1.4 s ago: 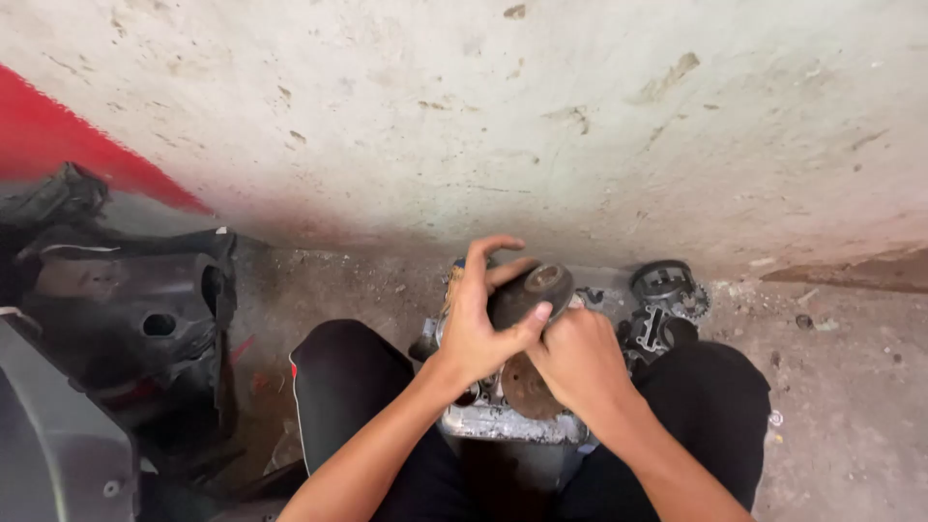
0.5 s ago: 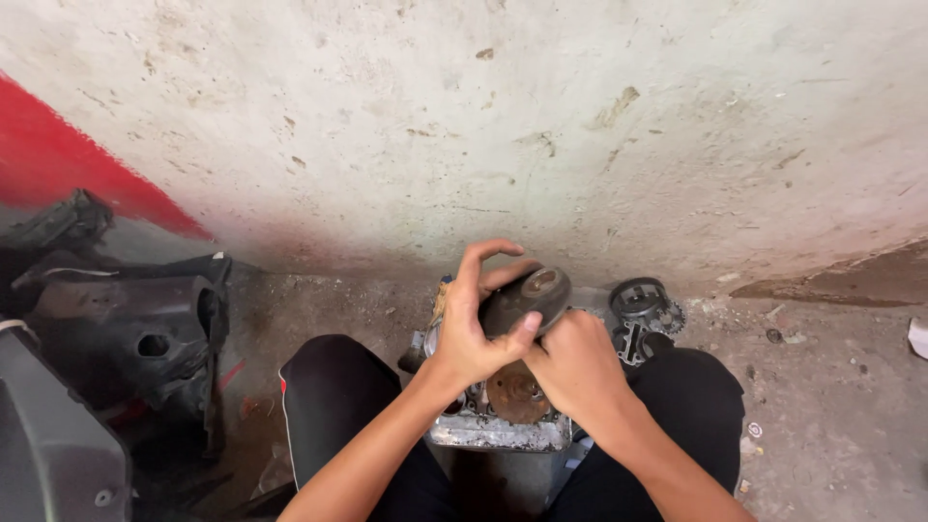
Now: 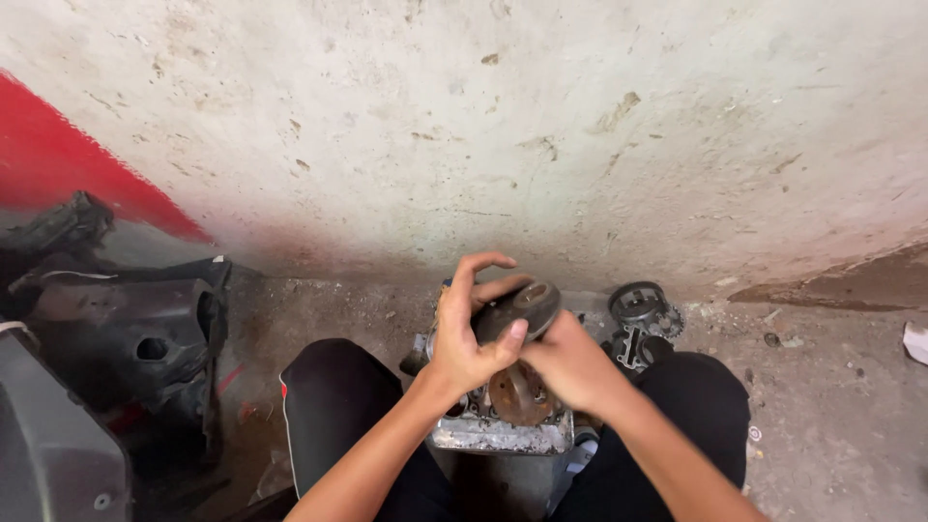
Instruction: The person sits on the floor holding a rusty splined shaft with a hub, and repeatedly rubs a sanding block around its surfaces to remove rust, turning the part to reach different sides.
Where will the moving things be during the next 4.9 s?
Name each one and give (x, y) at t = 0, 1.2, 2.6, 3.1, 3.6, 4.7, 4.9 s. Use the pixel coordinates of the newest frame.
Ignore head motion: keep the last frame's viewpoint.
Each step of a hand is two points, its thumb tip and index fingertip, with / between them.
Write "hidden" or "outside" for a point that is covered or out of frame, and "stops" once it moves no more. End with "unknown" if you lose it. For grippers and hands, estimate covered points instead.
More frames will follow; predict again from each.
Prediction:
splined metal shaft with round hub: (519, 315) (499, 317) (505, 327) (492, 321) (482, 307) (498, 312) (497, 312)
folded reddish-gray sandpaper: hidden hidden (543, 370) (522, 351) (526, 360) (532, 334) (522, 348)
left hand: (524, 323)/(502, 262) (508, 329)/(484, 264) (497, 350)/(528, 285) (498, 347)/(518, 278) (472, 328)/(499, 264) (479, 324)/(518, 273) (476, 320)/(516, 273)
right hand: (510, 340)/(501, 321) (511, 352)/(516, 335) (506, 356)/(505, 358) (489, 365)/(500, 338) (523, 350)/(518, 360) (526, 301)/(476, 332) (516, 306)/(484, 343)

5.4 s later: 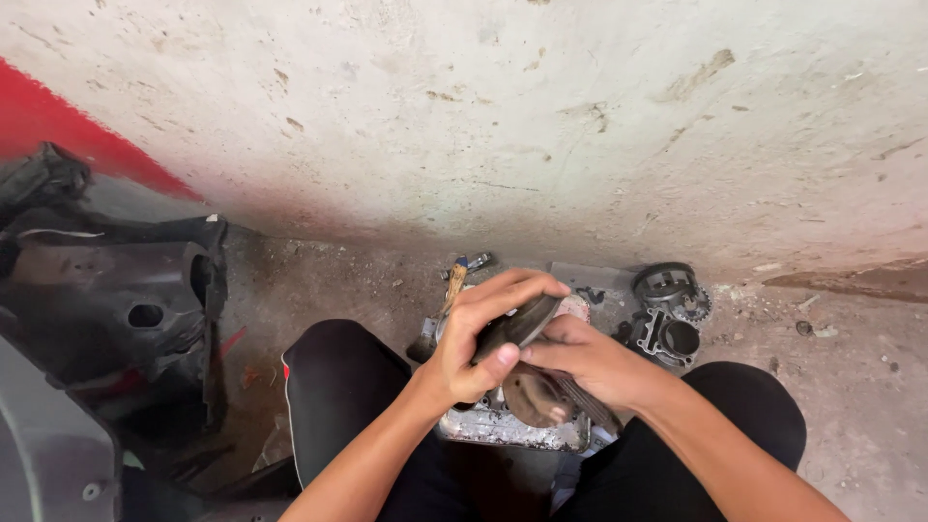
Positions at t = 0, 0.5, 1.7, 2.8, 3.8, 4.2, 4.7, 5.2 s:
splined metal shaft with round hub: (523, 328) (539, 332) (531, 318) (519, 322) (526, 323) (529, 321) (533, 316) (544, 307)
folded reddish-gray sandpaper: (545, 371) (560, 379) hidden (548, 347) (547, 365) (546, 372) (554, 366) (563, 364)
left hand: (516, 354)/(556, 287) (531, 358)/(571, 296) (546, 339)/(558, 278) (527, 352)/(545, 277) (520, 347)/(551, 286) (513, 339)/(549, 284) (521, 333)/(555, 284) (534, 321)/(562, 278)
right hand: (524, 351)/(523, 376) (536, 359)/(536, 372) (526, 352)/(540, 342) (518, 361)/(524, 311) (518, 359)/(516, 370) (518, 355)/(517, 368) (528, 346)/(530, 363) (531, 345)/(535, 366)

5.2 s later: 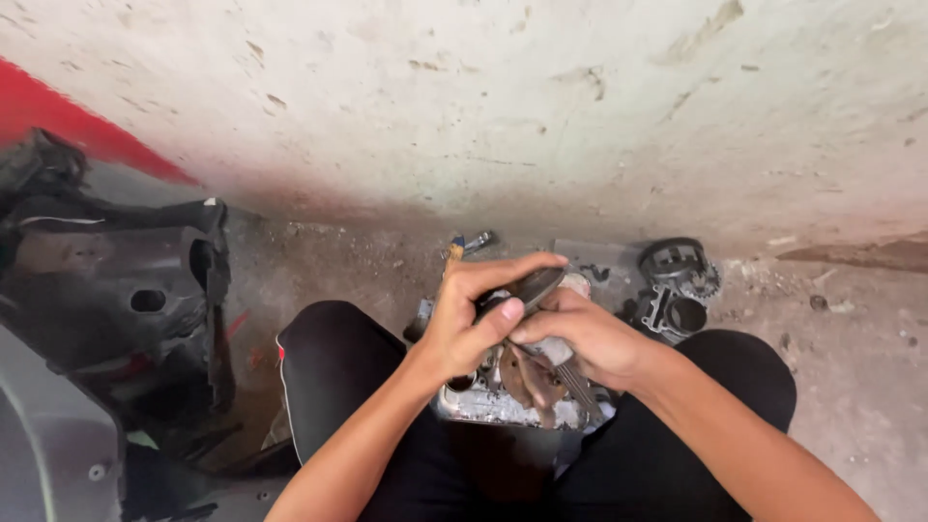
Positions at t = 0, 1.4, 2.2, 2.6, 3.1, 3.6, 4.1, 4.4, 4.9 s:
splined metal shaft with round hub: (532, 293) (527, 290) (512, 296) (499, 286) (479, 276) (500, 288) (483, 265) (460, 248) (467, 254)
folded reddish-gray sandpaper: (554, 351) (546, 354) (561, 324) (568, 310) (573, 287) (555, 284) (585, 278) (577, 279) (571, 286)
left hand: (521, 307)/(552, 262) (515, 305)/(551, 259) (526, 318)/(543, 255) (477, 289)/(510, 236) (436, 253)/(492, 211) (481, 290)/(510, 231) (432, 227)/(508, 212) (422, 240)/(484, 220) (407, 220)/(484, 199)
right hand: (521, 331)/(525, 353) (517, 333)/(513, 339) (512, 338)/(522, 317) (542, 310)/(542, 304) (574, 270)/(567, 292) (561, 293)/(554, 268) (602, 267)/(583, 259) (595, 267)/(580, 261) (595, 265)/(568, 256)

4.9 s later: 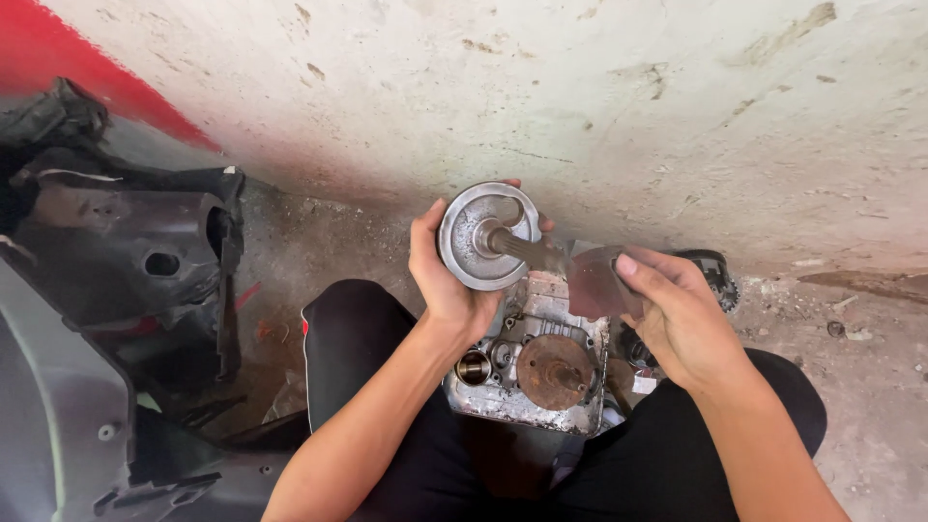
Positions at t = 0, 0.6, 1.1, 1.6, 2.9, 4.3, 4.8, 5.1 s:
splined metal shaft with round hub: (497, 241) (541, 290) (547, 295) (550, 297) (560, 307) (563, 298) (552, 268) (560, 267)
folded reddish-gray sandpaper: (599, 281) (580, 295) hidden hidden hidden (574, 347) hidden hidden
left hand: (440, 202)/(519, 186) (535, 312)/(565, 240) (546, 321)/(578, 254) (550, 314)/(584, 255) (561, 333)/(595, 268) (552, 313)/(592, 259) (570, 282)/(572, 210) (572, 275)/(580, 218)
right hand: (627, 261)/(597, 251) (581, 307)/(559, 294) (562, 324)/(547, 321) (557, 325)/(541, 324) (547, 340)/(537, 329) (548, 328)/(537, 316) (539, 303)/(534, 297) (551, 311)/(548, 300)

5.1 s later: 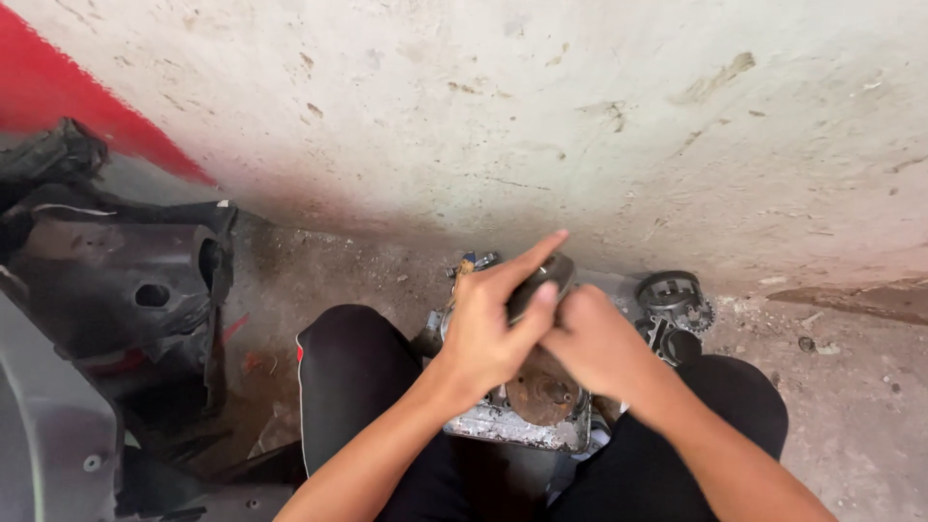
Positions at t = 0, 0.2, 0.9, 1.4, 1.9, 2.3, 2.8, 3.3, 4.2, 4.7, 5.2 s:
splined metal shaft with round hub: (539, 284) (541, 282) (539, 289) (551, 288) (551, 302) (548, 319) (540, 301) (551, 299) (502, 277) (496, 263) (499, 273)
folded reddish-gray sandpaper: hidden hidden hidden hidden hidden (558, 381) hidden hidden (619, 302) (612, 290) (612, 293)
left hand: (551, 292)/(557, 239) (557, 281)/(554, 235) (557, 296)/(551, 231) (560, 293)/(554, 229) (555, 316)/(566, 243) (538, 336)/(542, 250) (544, 314)/(530, 243) (559, 300)/(537, 236) (452, 245)/(513, 225) (450, 255)/(508, 255) (457, 234)/(540, 234)
right hand: (535, 327)/(532, 317) (542, 331)/(547, 327) (539, 334)/(551, 338) (552, 343)/(559, 344) (539, 347)/(543, 344) (533, 357)/(525, 331) (526, 339)/(536, 331) (541, 340)/(558, 346) (626, 280)/(604, 286) (604, 277)/(585, 284) (606, 281)/(587, 279)

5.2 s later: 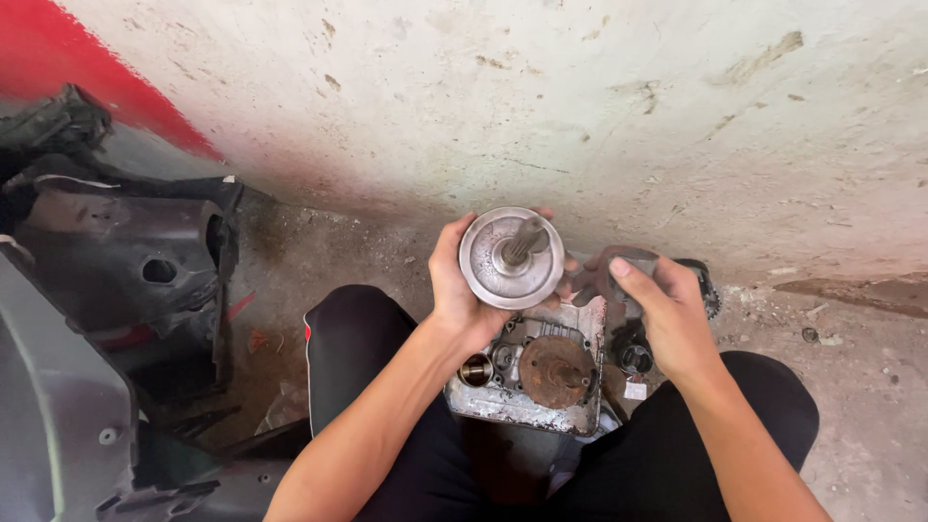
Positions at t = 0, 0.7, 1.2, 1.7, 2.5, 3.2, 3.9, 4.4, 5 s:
splined metal shaft with round hub: (513, 254) (508, 355) (478, 280) (459, 262) (505, 273) (531, 280) (543, 302) (547, 300) (558, 320)
folded reddish-gray sandpaper: (624, 277) (631, 279) (627, 278) (623, 276) (641, 276) (582, 293) (556, 357) (566, 363) (570, 379)
left hand: (473, 213)/(556, 215) (490, 273)/(570, 352) (460, 221)/(524, 231) (439, 209)/(496, 207) (450, 236)/(527, 208) (516, 273)/(547, 231) (547, 312)/(571, 264) (544, 306)/(573, 268) (540, 317)/(585, 282)
right hand: (618, 265)/(598, 264) (636, 268)/(603, 267) (628, 268)/(599, 267) (620, 269)/(595, 268) (652, 255)/(629, 256) (599, 296)/(578, 278) (555, 340)/(538, 351) (547, 344)/(549, 372) (552, 351)/(549, 376)

